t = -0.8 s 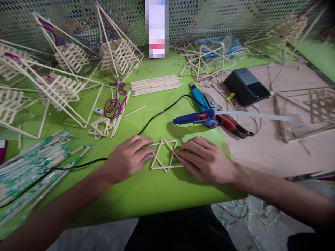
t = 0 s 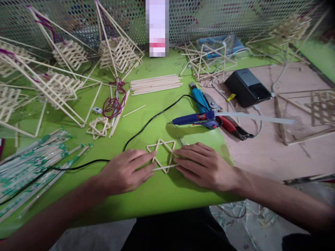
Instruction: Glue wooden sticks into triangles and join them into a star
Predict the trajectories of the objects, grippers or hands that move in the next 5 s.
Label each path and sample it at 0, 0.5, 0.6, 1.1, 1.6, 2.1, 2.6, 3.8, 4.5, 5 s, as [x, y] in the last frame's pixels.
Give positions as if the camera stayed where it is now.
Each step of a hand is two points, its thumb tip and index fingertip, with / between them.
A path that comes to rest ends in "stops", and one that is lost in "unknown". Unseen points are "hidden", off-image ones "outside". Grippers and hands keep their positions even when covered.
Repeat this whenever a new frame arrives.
left hand: [151, 170]/[155, 164] [148, 168]/[152, 164] [147, 167]/[152, 165] [143, 165]/[154, 164] [144, 167]/[157, 163] stops

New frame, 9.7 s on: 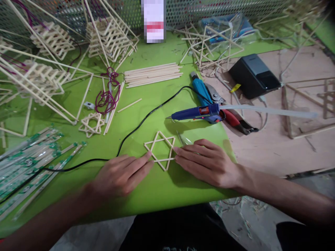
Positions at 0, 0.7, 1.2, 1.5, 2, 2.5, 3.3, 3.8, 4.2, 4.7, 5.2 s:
left hand: [143, 167]/[152, 164] [143, 167]/[151, 165] [142, 167]/[151, 165] [143, 166]/[151, 165] [146, 163]/[150, 161] [139, 162]/[153, 160] [144, 164]/[160, 161] [145, 166]/[164, 161] [144, 165]/[164, 161] [144, 165]/[164, 160] [146, 167]/[166, 162]
right hand: [186, 163]/[177, 160] [186, 163]/[178, 159] [185, 163]/[177, 160] [181, 162]/[178, 160] [179, 159]/[177, 159] [180, 160]/[175, 159] [180, 160]/[174, 158] [182, 161]/[167, 158] stops

